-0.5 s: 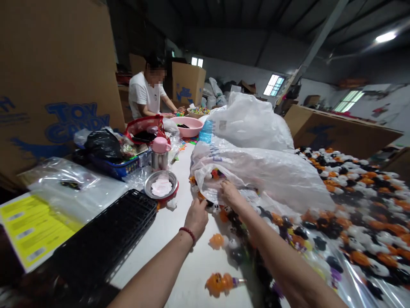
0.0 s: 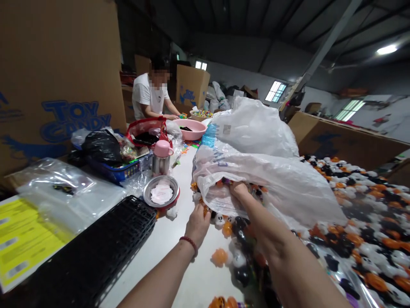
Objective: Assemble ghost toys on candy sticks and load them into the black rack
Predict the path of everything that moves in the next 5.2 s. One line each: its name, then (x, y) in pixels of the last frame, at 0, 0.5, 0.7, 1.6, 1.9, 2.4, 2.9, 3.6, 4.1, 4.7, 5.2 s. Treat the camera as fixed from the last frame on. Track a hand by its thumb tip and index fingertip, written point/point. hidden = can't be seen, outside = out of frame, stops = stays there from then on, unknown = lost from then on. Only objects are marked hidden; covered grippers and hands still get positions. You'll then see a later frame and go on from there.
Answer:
orange toy head: (206, 209) (202, 210) (197, 206) outside outside outside outside outside outside outside hidden
white ghost head: hidden hidden hidden outside outside outside outside outside outside outside (213, 303)
left hand: (208, 210)/(210, 206) (208, 208)/(206, 203) (201, 204)/(200, 203) (211, 290)/(215, 275) (217, 294)/(214, 288) outside/(222, 305) outside outside outside outside (209, 281)/(216, 289)

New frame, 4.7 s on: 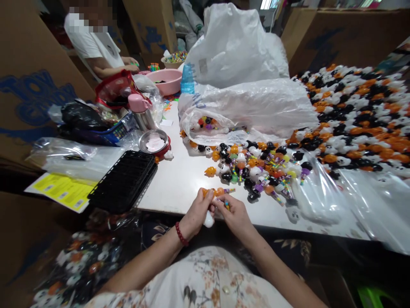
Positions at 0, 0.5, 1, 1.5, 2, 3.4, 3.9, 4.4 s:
white ghost head: (208, 220) (201, 192) (205, 192) (207, 195) (206, 200) hidden hidden hidden
candy stick with red collar: hidden (259, 177) (220, 198) (216, 202) (213, 205) hidden hidden hidden
white ghost head: hidden hidden hidden hidden hidden (193, 159) (190, 156) (198, 167)
candy stick with black collar: hidden hidden hidden hidden hidden hidden (214, 123) (215, 167)
left hand: (214, 191)/(212, 199) (197, 183)/(202, 186) (203, 185)/(206, 190) (203, 187)/(207, 196) (212, 192)/(212, 199) (195, 160)/(195, 155) (193, 156)/(193, 152) (198, 166)/(203, 163)
right hand: (216, 203)/(214, 209) (263, 162)/(259, 159) (220, 201)/(218, 194) (220, 207)/(216, 205) (214, 205)/(213, 208) unknown

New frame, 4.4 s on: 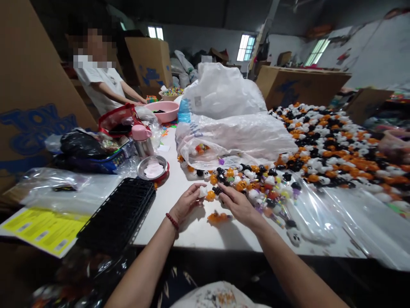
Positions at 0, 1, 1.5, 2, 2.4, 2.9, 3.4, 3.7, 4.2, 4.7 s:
white ghost head: (202, 192) (212, 210) hidden hidden hidden hidden hidden hidden hidden hidden
candy stick with black collar: (218, 191) (218, 211) hidden hidden hidden hidden hidden hidden hidden hidden
white ghost head: hidden hidden hidden hidden (179, 184) (182, 165) stops
candy stick with purple collar: (222, 161) (222, 161) (222, 161) (218, 157) (215, 187) (230, 210) (220, 205) (224, 207) (224, 209) (220, 221)
orange toy head: hidden hidden hidden hidden hidden hidden (194, 197) (208, 206) (211, 210) (208, 219)
left hand: (202, 191)/(205, 187) (211, 204)/(211, 212) (174, 190)/(171, 189) (173, 187)/(167, 182) (182, 185)/(180, 183) (193, 176)/(194, 169) (192, 190)/(194, 194) (207, 199)/(207, 202) (209, 201)/(213, 207) (203, 209)/(206, 220)
right hand: (220, 195)/(215, 186) (216, 212)/(218, 215) (234, 164)/(233, 161) (218, 160)/(217, 160) (211, 191)/(208, 188) (223, 212)/(223, 221) (220, 205)/(221, 205) (224, 208)/(224, 207) (225, 210)/(226, 212) (214, 220)/(217, 223)

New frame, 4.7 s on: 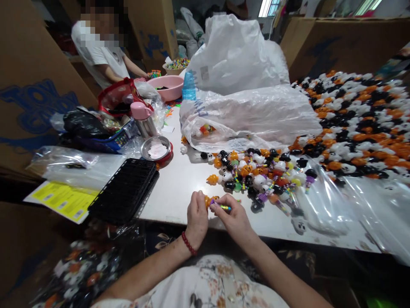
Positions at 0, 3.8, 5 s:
candy stick with purple collar: (217, 205) hidden (205, 192)
black plastic grid rack: hidden (190, 199) (202, 202)
left hand: (201, 192)/(205, 202) (192, 221)/(201, 222) (184, 214)/(182, 206)

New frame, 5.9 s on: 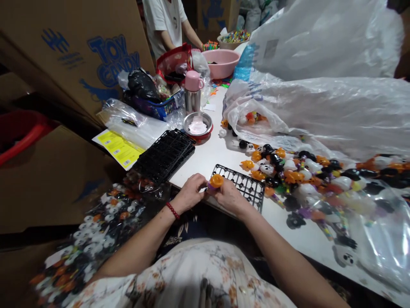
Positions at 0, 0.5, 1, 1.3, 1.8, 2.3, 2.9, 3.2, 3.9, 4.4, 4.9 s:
candy stick with purple collar: (212, 188) (210, 188) (203, 190) (207, 185) (202, 184) (206, 185) (213, 184) stops
orange toy head: (217, 181) (215, 182) (205, 184) (206, 177) (206, 178) (207, 178) (212, 176) stops
white ghost stick toy with orange collar: hidden hidden hidden hidden hidden hidden (254, 189) (269, 209) (261, 213) (254, 208) (238, 184)
left hand: (207, 192)/(209, 189) (205, 192)/(209, 188) (209, 187)/(207, 186) (212, 188)/(206, 186) (210, 189)/(206, 187) (205, 189)/(207, 183) (234, 199)/(235, 190) (245, 198)/(243, 205) (244, 203)/(239, 206) (242, 204)/(240, 205) (206, 194)/(209, 179)
right hand: (210, 191)/(210, 190) (207, 192)/(206, 190) (208, 189)/(207, 190) (222, 193)/(221, 187) (273, 190)/(272, 192) (243, 157)/(246, 149) (245, 189)/(244, 182) (261, 212)/(260, 200) (259, 219)/(251, 215) (248, 215)/(242, 211) (241, 195)/(241, 196)

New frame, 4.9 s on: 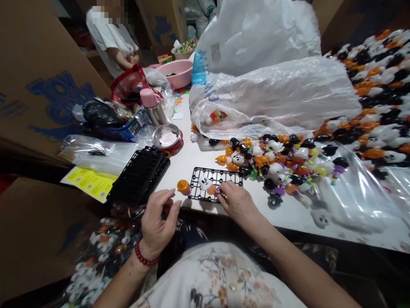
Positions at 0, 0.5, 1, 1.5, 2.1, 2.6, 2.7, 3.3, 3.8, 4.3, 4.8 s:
white ghost stick toy with orange collar: (208, 186) (199, 177) (189, 176) (187, 180) (192, 174) stops
black ghost stick toy: hidden hidden hidden (241, 170) (245, 169) (205, 159) (198, 160) (197, 166) stops
left hand: (179, 205)/(177, 191) (173, 181)/(175, 172) (182, 178)/(185, 169) (178, 172)/(188, 172) (193, 183)/(193, 168) (188, 179)/(194, 171) (188, 180)/(194, 170) (194, 174)/(196, 159) (200, 173)/(202, 156) (203, 174)/(203, 160) (198, 169)/(199, 156)
right hand: (220, 194)/(220, 195) (200, 186)/(199, 187) (194, 186)/(189, 185) (193, 188)/(190, 189) (249, 161)/(249, 161) (206, 170)/(205, 167) (197, 173)/(195, 170) (199, 175)/(196, 169) (198, 175)/(195, 172) (247, 160)/(242, 160) (225, 152)/(227, 145)

